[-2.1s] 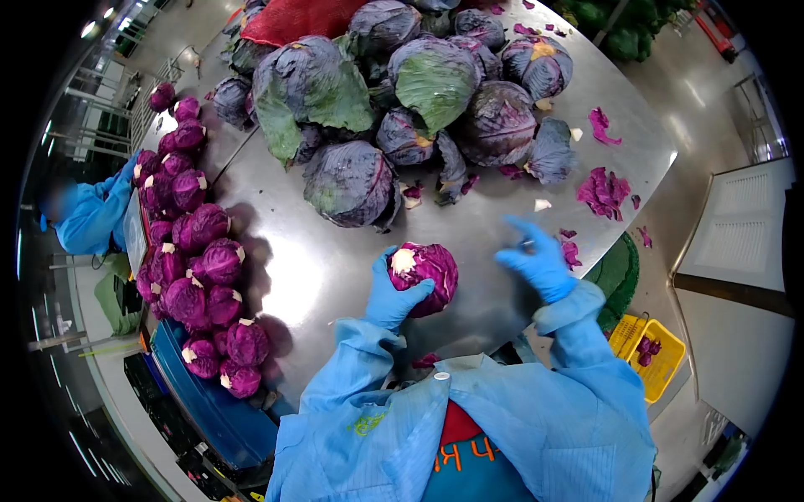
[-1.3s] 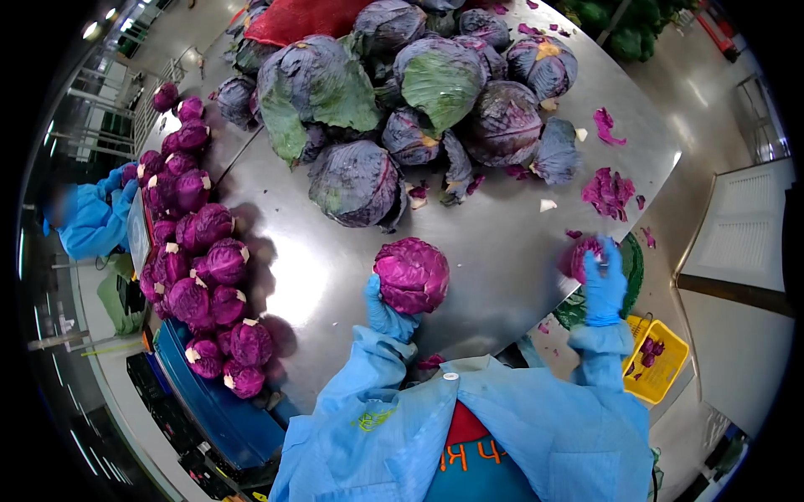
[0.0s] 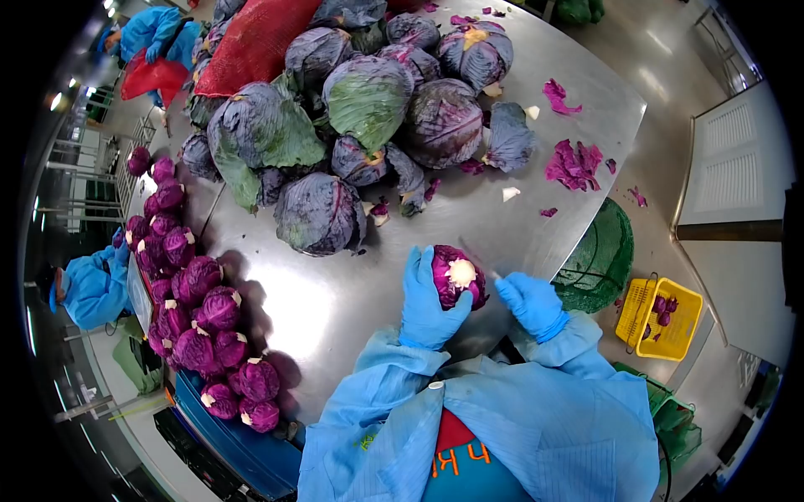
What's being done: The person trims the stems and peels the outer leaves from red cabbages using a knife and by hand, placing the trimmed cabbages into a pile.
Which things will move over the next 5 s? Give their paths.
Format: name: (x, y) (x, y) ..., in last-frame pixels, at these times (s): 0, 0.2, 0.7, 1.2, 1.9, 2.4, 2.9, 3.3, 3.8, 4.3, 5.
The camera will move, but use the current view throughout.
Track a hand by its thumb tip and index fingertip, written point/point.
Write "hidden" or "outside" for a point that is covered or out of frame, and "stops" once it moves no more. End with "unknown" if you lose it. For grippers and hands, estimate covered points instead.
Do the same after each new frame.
peeled red cabbage: (455, 277) (453, 277) (456, 276) (453, 276) (480, 281) (434, 292) (438, 291) (433, 284) (434, 292) (445, 308) (430, 303)
curved knife: (484, 266) (477, 280) (465, 273) (466, 270) (477, 239) (596, 217) (445, 274) (501, 253) (484, 258) (467, 263) (455, 273)
small purple leaf scrap: hidden hidden hidden hidden hidden hidden hidden hidden (483, 284) (528, 239) (528, 239)
left hand: (470, 300)/(425, 250) (476, 299)/(426, 250) (480, 299)/(425, 250) (479, 297)/(426, 253) (495, 299)/(469, 252) (449, 314)/(408, 264) (455, 305)/(418, 259) (442, 290)/(406, 255) (447, 317)/(412, 263) (457, 335)/(429, 285) (444, 334)/(408, 281)
right hand: (497, 287)/(504, 290) (486, 296)/(496, 297) (478, 281)/(484, 291) (473, 286)/(488, 281) (495, 271)/(498, 261) (598, 242)/(597, 218) (460, 292)/(447, 266) (485, 281)/(492, 250) (501, 271)/(504, 257) (458, 292)/(459, 284) (489, 285)/(483, 258)

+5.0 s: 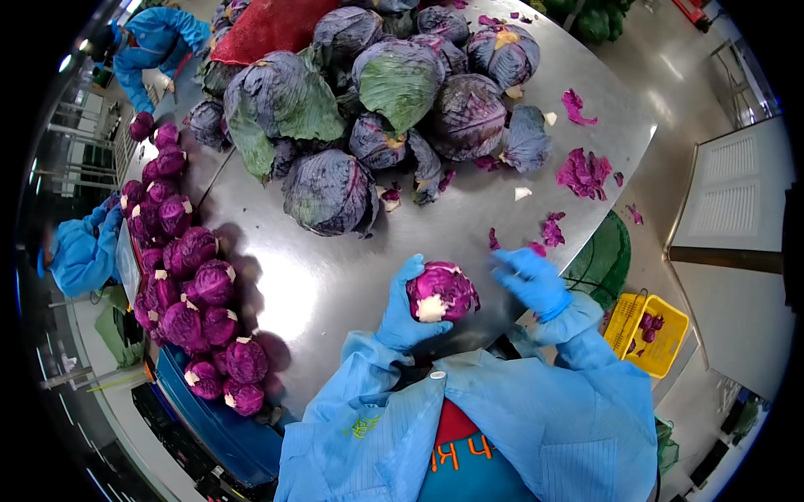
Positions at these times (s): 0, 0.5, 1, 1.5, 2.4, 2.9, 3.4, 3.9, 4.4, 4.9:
peeled red cabbage: (440, 292) (441, 285) (441, 286) (441, 290) (441, 297) (425, 289) (426, 287) (422, 278) (420, 274) (421, 271)
curved knife: (466, 265) (457, 271) (500, 239) (446, 250) (471, 271) (470, 266) (469, 261) (459, 249) (450, 236) (429, 254)
left hand: (451, 325)/(420, 268) (457, 308)/(427, 251) (448, 321)/(422, 252) (446, 325)/(422, 258) (445, 335)/(424, 271) (429, 323)/(399, 261) (438, 321)/(405, 259) (427, 294)/(401, 251) (418, 277)/(404, 245) (419, 270)/(410, 244)
right hand: (498, 280)/(495, 252) (460, 292)/(458, 263) (489, 256)/(488, 247) (452, 268)/(450, 255) (458, 273)/(458, 263) (508, 262)/(510, 236) (463, 299)/(465, 291) (517, 250)/(528, 228) (440, 267)/(448, 255) (446, 256)/(450, 248)

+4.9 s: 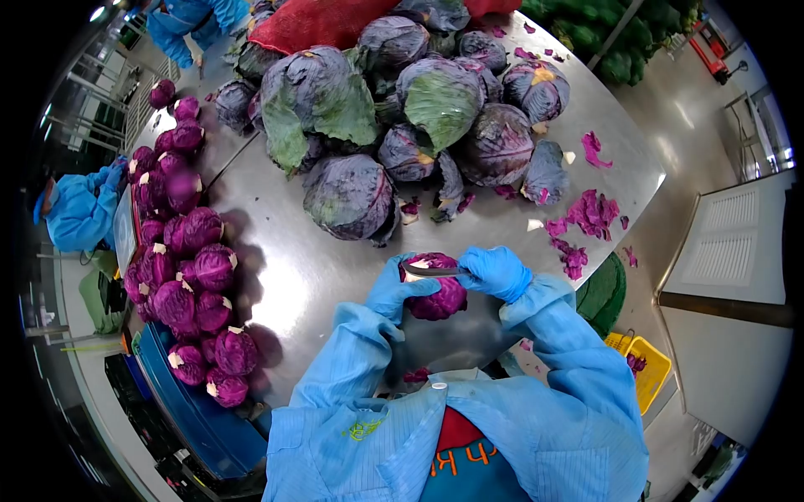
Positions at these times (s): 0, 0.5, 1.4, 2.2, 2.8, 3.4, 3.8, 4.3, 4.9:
peeled red cabbage: (433, 286) (431, 285) (441, 286) (441, 292) (417, 318) (426, 318) (422, 326) (418, 317) (403, 322)
curved knife: (443, 271) (459, 249) hidden (579, 185) (455, 298) (451, 290) (485, 252) (490, 296) (552, 241)
small purple leaf piece: hidden hidden hidden hidden hidden hidden (451, 283) (485, 249) (434, 260)
left hand: (433, 285)/(426, 259) (433, 283)/(420, 259) (447, 290)/(424, 257) (448, 310)/(421, 257) (420, 329)/(413, 306) (436, 329)/(395, 307) (431, 348)/(399, 303) (415, 343)/(403, 298) (378, 341)/(411, 302)
right hand: (459, 275)/(464, 268) (455, 278)/(461, 268) (511, 221)/(511, 196) (544, 202)/(547, 188) (438, 333)/(444, 295) (457, 308)/(463, 295) (473, 264)/(471, 272) (465, 300)/(470, 285) (536, 261)/(548, 246)

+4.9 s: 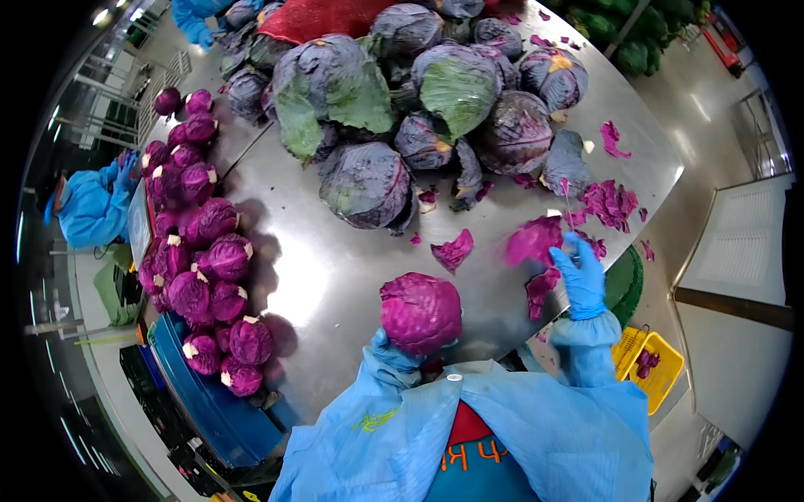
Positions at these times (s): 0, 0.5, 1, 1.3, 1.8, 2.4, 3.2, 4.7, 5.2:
peeled red cabbage: (420, 312) (398, 298) (481, 293) (498, 280) (500, 271) (509, 278) (492, 284) (489, 283) (499, 276)
curved knife: (572, 232) (461, 252) (620, 309) (589, 302) (511, 285) (526, 233) (501, 295) (500, 259) (498, 250)
small purple leaf piece: (452, 250) (475, 247) hidden hidden hidden hidden hidden hidden hidden
broad purple cabbage leaf: (534, 240) (604, 239) stops
left hand: (394, 332)/(428, 292) (403, 328)/(370, 263) (493, 327)/(460, 259) (508, 306)/(486, 245) (508, 296)/(483, 237) (517, 301)/(499, 244) (504, 310)/(472, 254) (509, 306)/(490, 257) (511, 292)/(496, 260)
right hand: (555, 252)/(567, 237) (447, 246)/(441, 230) (621, 293)/(618, 281) (542, 292)/(544, 291) (511, 298)/(525, 301) (528, 244)/(534, 254) (506, 308)/(516, 310) (501, 285)/(505, 263) (502, 284)/(507, 271)

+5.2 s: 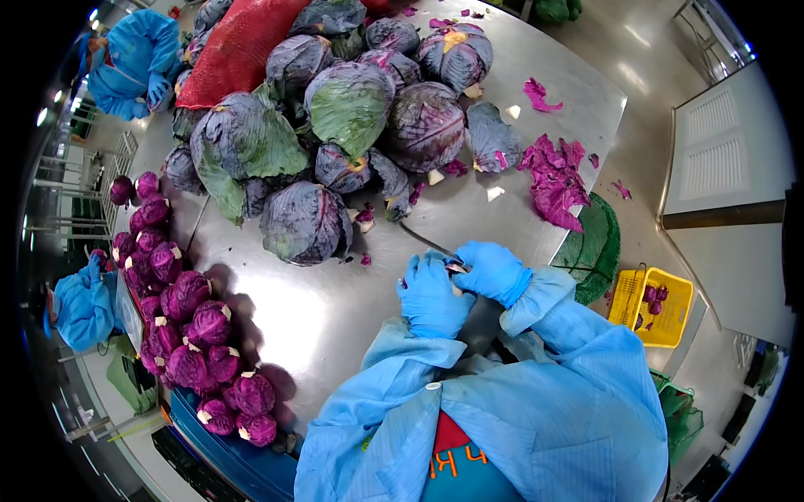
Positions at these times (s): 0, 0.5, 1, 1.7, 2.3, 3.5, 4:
peeled red cabbage: (448, 274) (430, 301) (433, 299) (441, 300) (418, 290) (408, 322) (397, 313)
curved knife: (440, 248) (490, 229) (440, 284) (442, 277) hidden (424, 256) hidden
long purple cabbage leaf: hidden (459, 263) (447, 252) (447, 252) (447, 252) (424, 231) (457, 198)
small purple leaf piece: hidden hidden hidden hidden (484, 291) (519, 221) (519, 221)
left hand: (466, 285)/(440, 259) (450, 318)/(409, 274) (447, 321)/(415, 262) (451, 317)/(427, 262) (435, 312)/(398, 258) (419, 330)/(368, 287) (402, 321)/(367, 295)
right hand: (452, 281)/(456, 267) (485, 247)/(494, 241) (443, 305)/(438, 282) (454, 307)/(452, 291) (506, 287)/(509, 278) (441, 263)/(432, 246) (427, 310)/(409, 249)

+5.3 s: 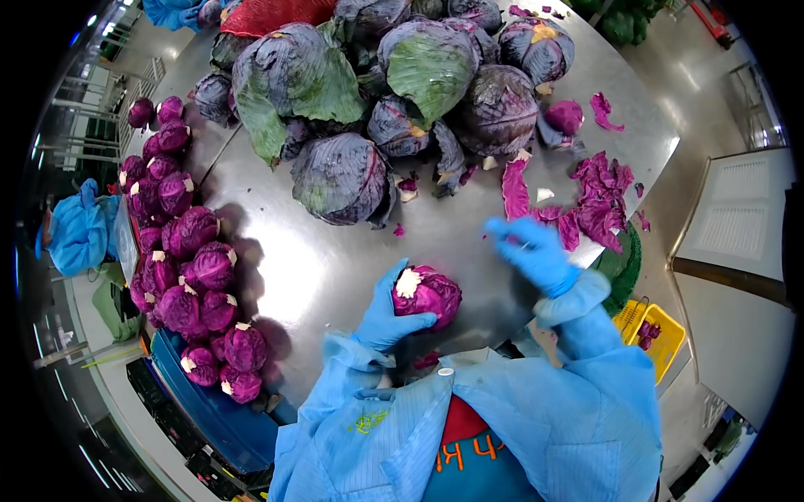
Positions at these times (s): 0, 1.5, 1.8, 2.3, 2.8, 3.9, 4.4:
peeled red cabbage: (426, 296) (420, 304) (424, 304) (425, 305) (316, 318) (227, 237) (194, 178)
curved knife: hidden (448, 290) (464, 292) (556, 204) (487, 252) (401, 279) (416, 256)
curled purple cabbage leaf: (563, 118) (565, 97) stops
left hand: (432, 321)/(404, 266) (437, 322)/(399, 277) (440, 326)/(401, 278) (435, 329)/(402, 278) (280, 340)/(309, 285) (244, 234)/(204, 240) (201, 165)/(176, 186)
right hand: (500, 247)/(496, 221) (442, 310)/(439, 282) (449, 308)/(447, 292) (495, 219)/(509, 193) (470, 258)/(469, 232) (415, 276)/(410, 281) (420, 271)/(413, 277)

